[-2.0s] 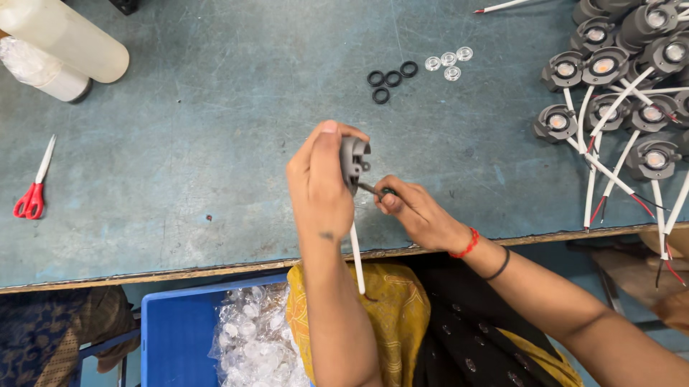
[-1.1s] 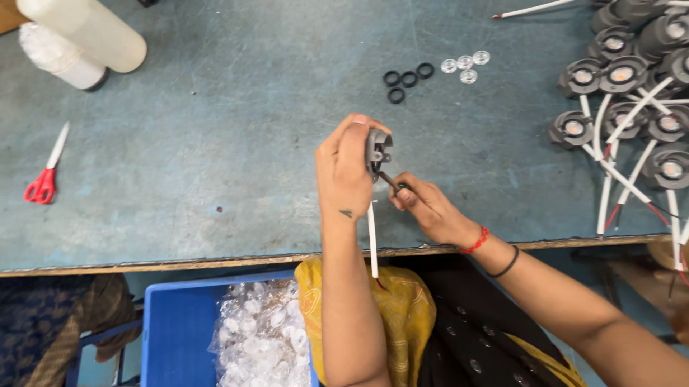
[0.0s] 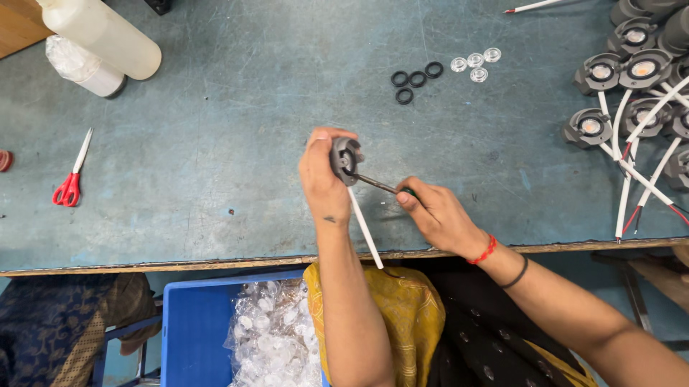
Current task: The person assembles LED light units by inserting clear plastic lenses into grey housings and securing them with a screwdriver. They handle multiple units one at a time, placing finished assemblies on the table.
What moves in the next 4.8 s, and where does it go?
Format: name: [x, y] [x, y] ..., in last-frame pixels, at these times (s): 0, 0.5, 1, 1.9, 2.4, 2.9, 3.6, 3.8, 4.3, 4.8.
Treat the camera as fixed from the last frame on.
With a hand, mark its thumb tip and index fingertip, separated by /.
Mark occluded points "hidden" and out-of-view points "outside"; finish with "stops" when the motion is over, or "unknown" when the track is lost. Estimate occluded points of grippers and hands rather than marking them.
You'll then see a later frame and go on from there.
green-handled screwdriver: [395, 191] [399, 193] [410, 184] [427, 178] [423, 184] [428, 178] [438, 172] [439, 172] [439, 174] [430, 179]
grey LED unit with white cable: [346, 160] [371, 170] [383, 149] [347, 157] [347, 162] [342, 140] [347, 129] [350, 129] [349, 130] [343, 136]
left hand: [318, 135]/[349, 137] [352, 137]/[374, 137] [375, 124]/[388, 129] [321, 131]/[361, 133] [314, 128]/[362, 135] [305, 120]/[349, 118] [313, 110]/[355, 103] [313, 112]/[357, 104] [313, 113]/[358, 106] [304, 121]/[348, 115]
right hand: [400, 194]/[400, 194] [406, 199]/[399, 200] [415, 189]/[409, 194] [427, 185]/[418, 188] [424, 192]/[416, 190] [428, 188]/[423, 184] [436, 179]/[430, 176] [437, 180]/[429, 176] [437, 181]/[429, 177] [428, 186]/[421, 181]

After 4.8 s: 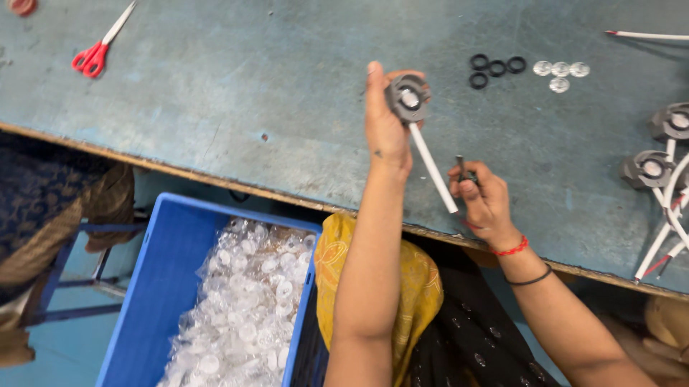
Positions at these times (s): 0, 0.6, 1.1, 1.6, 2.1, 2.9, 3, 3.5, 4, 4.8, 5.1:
green-handled screwdriver: [464, 174] [444, 169] [443, 168] [441, 177] [548, 226] [501, 244] [501, 246] [503, 249] [502, 246] [540, 219] [579, 187]
grey LED unit with white cable: [408, 98] [435, 110] [457, 105] [537, 121] [446, 130] [636, 142] [632, 144] [664, 163] stops
grey LED unit with white cable: hidden hidden hidden hidden hidden outside outside outside outside [471, 78] [407, 92]
left hand: [370, 70]/[415, 81] [389, 80]/[426, 94] [420, 95]/[436, 94] [472, 130]/[468, 108] [436, 119]/[431, 117] [584, 136]/[585, 111] [579, 146]/[581, 118] [643, 112]/[668, 73] [670, 83]/outside [473, 92]/[474, 63] [398, 59]/[410, 62]
right hand: [461, 179]/[453, 174] [447, 176]/[443, 172] [443, 174]/[438, 171] [439, 181]/[432, 172] [534, 226]/[515, 214] [497, 246]/[480, 225] [495, 249]/[479, 227] [500, 251]/[481, 228] [498, 245]/[482, 223] [541, 209]/[513, 196] [578, 175]/[544, 169]

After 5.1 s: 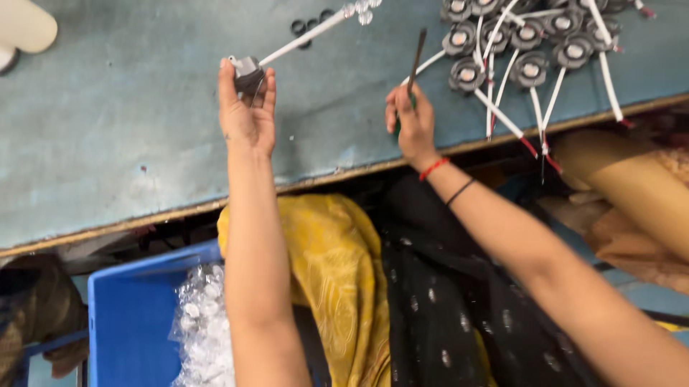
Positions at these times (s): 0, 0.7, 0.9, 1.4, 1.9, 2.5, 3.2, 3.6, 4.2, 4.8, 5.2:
green-handled screwdriver: [410, 86] [391, 56] [346, 53] [350, 88] [336, 122] [299, 97] [308, 119] [308, 127] stops
grey LED unit with white cable: [247, 74] [263, 56] [265, 77] [254, 93] [247, 101] [231, 42] [249, 75] [251, 78] [252, 71] [259, 59] [248, 78]
left hand: [218, 49]/[239, 50] [218, 26]/[263, 29] [224, 58]/[275, 76] [207, 83]/[256, 77] [204, 90]/[247, 76] [186, 19]/[234, 8] [215, 53]/[258, 47] [223, 57]/[255, 50] [230, 51]/[257, 51] [241, 34]/[265, 37] [221, 62]/[250, 58]
right hand: [398, 75]/[385, 86] [391, 34]/[374, 60] [349, 61]/[338, 83] [353, 100]/[344, 110] [338, 128]/[335, 133] [301, 101]/[308, 118] [313, 123]/[319, 129] [313, 128]/[322, 138] [308, 133]/[317, 144] stops

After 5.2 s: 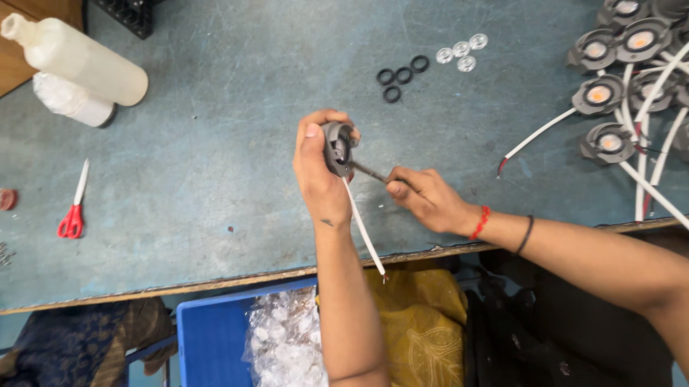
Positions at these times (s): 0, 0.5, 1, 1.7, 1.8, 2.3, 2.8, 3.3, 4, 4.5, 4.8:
green-handled screwdriver: [385, 180] [383, 180] [392, 168] [389, 185] [388, 185] [389, 197] [392, 187] [406, 182] [424, 290] [468, 294] [456, 285]
grey LED unit with white cable: [338, 147] [335, 144] [368, 135] [329, 151] [328, 152] [333, 168] [353, 160] [335, 136] [553, 85] [563, 81] [563, 81]
grey LED unit with white cable: [594, 49] [594, 49] [594, 49] [594, 49] [594, 49] [594, 49] [594, 49] [594, 49] [594, 49] [590, 50] [532, 9]
left hand: [311, 132]/[338, 121] [306, 134]/[331, 116] [361, 129]/[366, 114] [291, 147]/[326, 123] [294, 149]/[326, 123] [309, 168]/[335, 141] [351, 162]/[364, 133] [293, 133]/[325, 119] [514, 74]/[500, 76] [545, 82]/[547, 37] [503, 27]/outside
right hand: [389, 184]/[396, 193] [389, 188]/[394, 194] [394, 181]/[393, 193] [392, 195]/[397, 193] [392, 193]/[398, 191] [398, 206]/[401, 204] [397, 198]/[399, 201] [410, 199]/[405, 215] [427, 320]/[414, 281] [484, 335]/[451, 280] [466, 329]/[444, 278]

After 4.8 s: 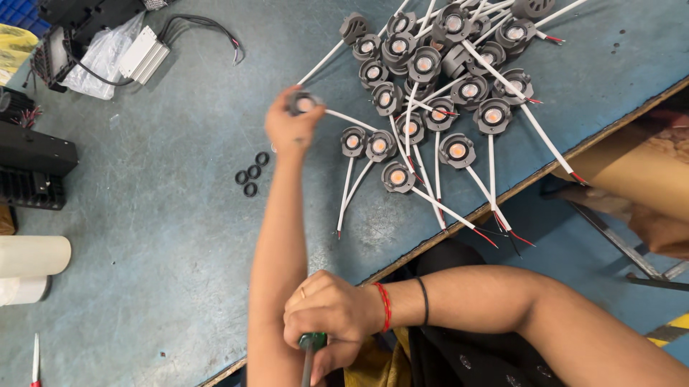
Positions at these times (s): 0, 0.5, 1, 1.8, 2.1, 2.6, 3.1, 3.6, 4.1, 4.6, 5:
green-handled screwdriver: [310, 347] [296, 241] [309, 257] [291, 275] [295, 286] [297, 279] [303, 263] [302, 273] [292, 280] [313, 273] [330, 241]
grey LED unit with white cable: [304, 104] [233, 236] [189, 286] [113, 348] [118, 360] [106, 353] [163, 316] [161, 314] [128, 338] [169, 329] [194, 295]
left hand: [326, 100]/[302, 77] [218, 238]/[235, 218] [202, 261]/[225, 237] [189, 300]/[210, 267] [196, 321]/[213, 281] [199, 321]/[215, 272] [179, 297]/[219, 264] [192, 296]/[221, 258] [196, 318]/[204, 267] [172, 329]/[218, 283] [196, 289]/[229, 252]
right hand: outside/[308, 342] [304, 262]/[303, 268] [313, 263]/[320, 258] [290, 282]/[299, 273] [294, 292]/[299, 282] [293, 289]/[306, 283] [304, 270]/[314, 266] [303, 281]/[316, 277] [292, 287]/[303, 283] [313, 285]/[320, 278] [327, 248]/[327, 262]

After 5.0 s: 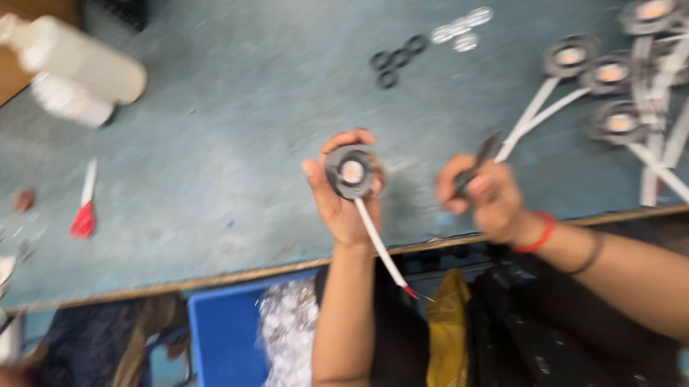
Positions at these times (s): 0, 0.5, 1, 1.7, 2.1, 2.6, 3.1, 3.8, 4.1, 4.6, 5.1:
green-handled screwdriver: [472, 172] [409, 326] [439, 304] [498, 262] [471, 296] [428, 300] [514, 83] [444, 119] [428, 148] [408, 177] [405, 178]
grey LED unit with white cable: [571, 56] [571, 56] outside stops
grey LED unit with white cable: [351, 171] [465, 107] [503, 73] [568, 14] stops
grey LED unit with white cable: hidden hidden outside outside [453, 25] [422, 134] [439, 133] [353, 135] [360, 139] [343, 153] [340, 156]
left hand: [303, 169]/[349, 143] [450, 96]/[439, 83] [552, 8]/outside outside [390, 60]/[389, 56] [392, 168]/[391, 172] [438, 150]/[411, 103] [370, 132]/[350, 116] [325, 128]/[350, 103] [298, 147]/[336, 128] [299, 149]/[333, 131]
right hand: [477, 178]/[446, 195] [411, 351]/[401, 316] [416, 322]/[393, 303] [542, 292]/[464, 260] [504, 335]/[446, 287] [439, 323]/[424, 278] [485, 105]/[482, 108] [434, 142]/[429, 140] [437, 156]/[424, 166] [416, 187]/[417, 180] [410, 186]/[415, 183]

